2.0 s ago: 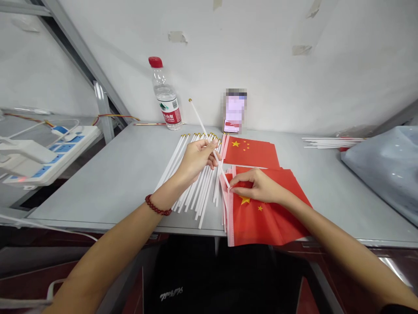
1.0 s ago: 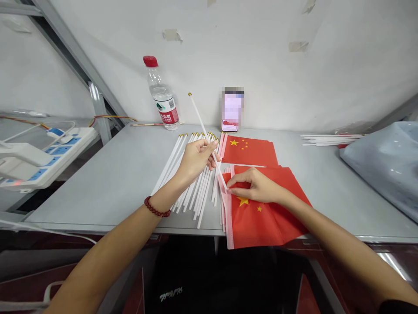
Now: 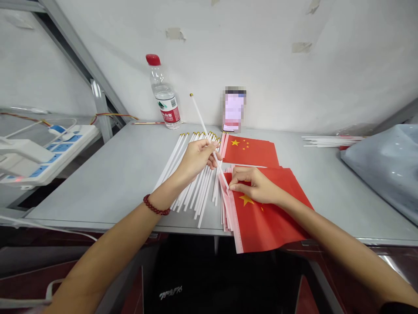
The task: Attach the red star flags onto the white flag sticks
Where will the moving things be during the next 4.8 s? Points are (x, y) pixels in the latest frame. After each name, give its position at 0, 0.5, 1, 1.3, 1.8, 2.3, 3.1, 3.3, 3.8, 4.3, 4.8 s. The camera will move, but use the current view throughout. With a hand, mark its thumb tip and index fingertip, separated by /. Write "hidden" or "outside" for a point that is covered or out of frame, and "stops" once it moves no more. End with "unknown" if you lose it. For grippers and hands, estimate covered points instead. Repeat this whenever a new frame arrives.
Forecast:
white flag stick with gold tip: (211, 144) (214, 141) (211, 145) (211, 141) (220, 151) (220, 172) (232, 197) (235, 224) (236, 197) (224, 162) hidden
red star flag: (270, 215) (271, 216) (270, 215) (269, 214) (272, 212) (274, 218) (271, 213) (270, 204) (268, 188) (259, 154) (251, 151)
left hand: (218, 144)/(219, 149) (222, 141)/(222, 149) (223, 144)/(218, 154) (224, 145)/(221, 154) (230, 157)/(232, 165) (207, 135)/(192, 118) (234, 165)/(228, 136) (233, 165)/(238, 155) (240, 176)/(243, 166) (229, 167)/(218, 175) (212, 160)/(203, 168)
right hand: (230, 186)/(233, 195) (229, 187)/(233, 196) (230, 186)/(234, 195) (231, 185)/(235, 193) (231, 182)/(238, 190) (231, 192)/(235, 198) (231, 182)/(239, 189) (236, 169)/(240, 178) (256, 145)/(256, 154) (279, 137)/(283, 129) (236, 176)/(239, 170)

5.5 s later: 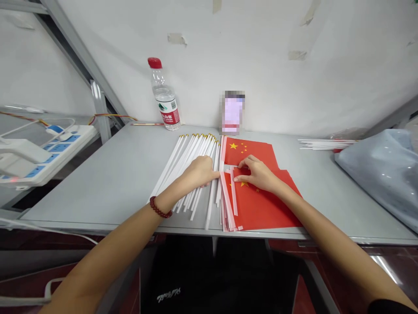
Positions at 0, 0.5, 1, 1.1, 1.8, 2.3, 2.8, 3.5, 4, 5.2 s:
white flag stick with gold tip: (213, 181) (206, 164) (197, 129) (199, 134) (209, 144) (212, 148) (211, 145) (218, 171) (232, 188) (219, 174)
red star flag: (265, 201) (265, 201) (265, 199) (266, 199) (270, 208) (270, 211) (269, 213) (273, 218) (269, 208) (252, 158)
left hand: (218, 176)/(210, 182) (209, 159)/(205, 165) (207, 131)/(209, 142) (210, 136)/(211, 142) (218, 143)/(216, 146) (221, 147)/(217, 151) (222, 147)/(218, 148) (203, 134)/(194, 119) (229, 154)/(216, 128) (226, 165)/(216, 174)
right hand: (233, 179)/(239, 171) (234, 179)/(239, 171) (238, 171)/(239, 175) (238, 171)/(239, 175) (238, 192)/(236, 192) (237, 193)/(234, 194) (233, 189)/(235, 195) (235, 196)/(239, 200) (233, 183)/(238, 191) (259, 148)/(258, 150)

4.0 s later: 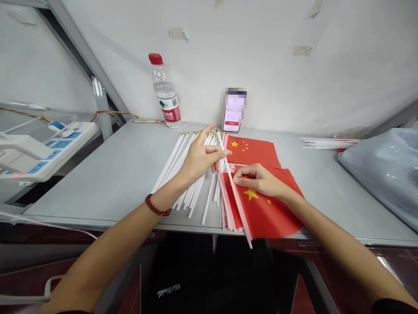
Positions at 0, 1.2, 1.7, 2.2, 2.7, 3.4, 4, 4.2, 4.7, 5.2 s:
white flag stick with gold tip: (233, 187) (220, 172) hidden hidden hidden hidden hidden hidden hidden hidden
red star flag: (270, 207) (254, 156) stops
white flag stick with gold tip: hidden hidden (212, 182) (210, 152) (206, 141) (209, 136) (217, 139) stops
red star flag: hidden (264, 201) (264, 201) (264, 202) (264, 200) (265, 204) (266, 212) stops
left hand: (230, 152)/(217, 125) (227, 163)/(217, 173) (213, 172)/(209, 178) (213, 144)/(210, 148) (207, 131)/(208, 136) (218, 135)/(219, 145) (229, 144)/(223, 156) stops
right hand: (234, 181)/(239, 189) (261, 146)/(260, 148) (232, 191)/(236, 177) (233, 180)/(235, 181) (240, 170)/(235, 174) (234, 183)/(233, 185) (233, 191)/(231, 193) stops

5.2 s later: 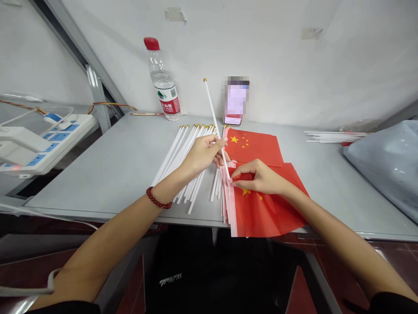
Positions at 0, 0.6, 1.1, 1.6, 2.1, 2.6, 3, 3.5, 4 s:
white flag stick with gold tip: (217, 130) (216, 130) (217, 135) (217, 134) (218, 134) (217, 136) (217, 130) (216, 124) (229, 147)
left hand: (229, 138)/(223, 149) (228, 138)/(224, 149) (227, 139)/(225, 149) (228, 139)/(224, 150) (229, 139)/(225, 150) (229, 140)/(223, 150) (231, 139)/(225, 149) (227, 140)/(230, 147) (237, 157)/(241, 165)
right hand: (235, 185)/(233, 188) (235, 183)/(232, 186) (235, 184)/(233, 187) (235, 185)/(233, 188) (232, 184)/(231, 188) (232, 182)/(231, 186) (233, 181)/(233, 186) (233, 175)/(235, 183) (233, 174)/(238, 183)

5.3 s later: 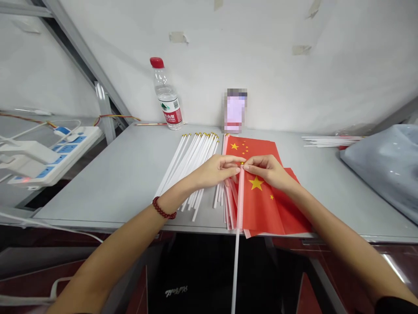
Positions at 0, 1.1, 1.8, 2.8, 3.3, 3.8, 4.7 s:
white flag stick with gold tip: (238, 231) (221, 167) hidden hidden hidden hidden hidden
red star flag: (265, 201) (251, 153) stops
white flag stick with gold tip: hidden hidden (204, 170) (205, 134) (211, 138) (218, 142) (219, 140)
red star flag: hidden (270, 203) (269, 203) (269, 201) (270, 206) (272, 210) (273, 212)
left hand: (241, 170)/(247, 162) (226, 155)/(212, 166) (212, 169)/(206, 169) (215, 138)/(216, 146) (225, 138)/(221, 145) (230, 145)/(225, 152) (233, 147)/(228, 153)
right hand: (243, 168)/(246, 176) (233, 185)/(235, 177) (234, 194)/(236, 178) (235, 187)/(244, 182) (237, 188)/(236, 189) (236, 192)/(234, 193) (235, 192)/(235, 194)

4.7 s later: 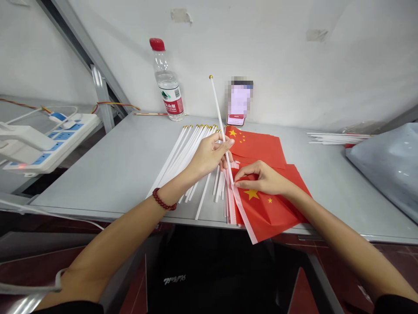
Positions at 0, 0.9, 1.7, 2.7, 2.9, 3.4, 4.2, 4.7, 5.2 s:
white flag stick with gold tip: (222, 132) (220, 136) (220, 135) (217, 133) (219, 126) (220, 152) (234, 179) (244, 223) (237, 176)
red star flag: (274, 208) (276, 209) (276, 205) (274, 205) (274, 203) (276, 209) (275, 208) (271, 194) (267, 175)
left hand: (237, 140)/(230, 146) (234, 139)/(228, 146) (236, 142)/(229, 146) (235, 142)/(224, 146) (237, 141)/(228, 148) (217, 126)/(216, 124) (228, 148)/(213, 116) (241, 157)/(246, 156) (244, 189)/(229, 190)
right hand: (236, 187)/(236, 189) (237, 187)/(236, 189) (238, 184)/(238, 187) (236, 181)/(237, 185) (237, 176)/(240, 182) (238, 186)/(242, 191) (237, 181)/(245, 188) (244, 161)/(247, 168) (273, 133)/(272, 140)

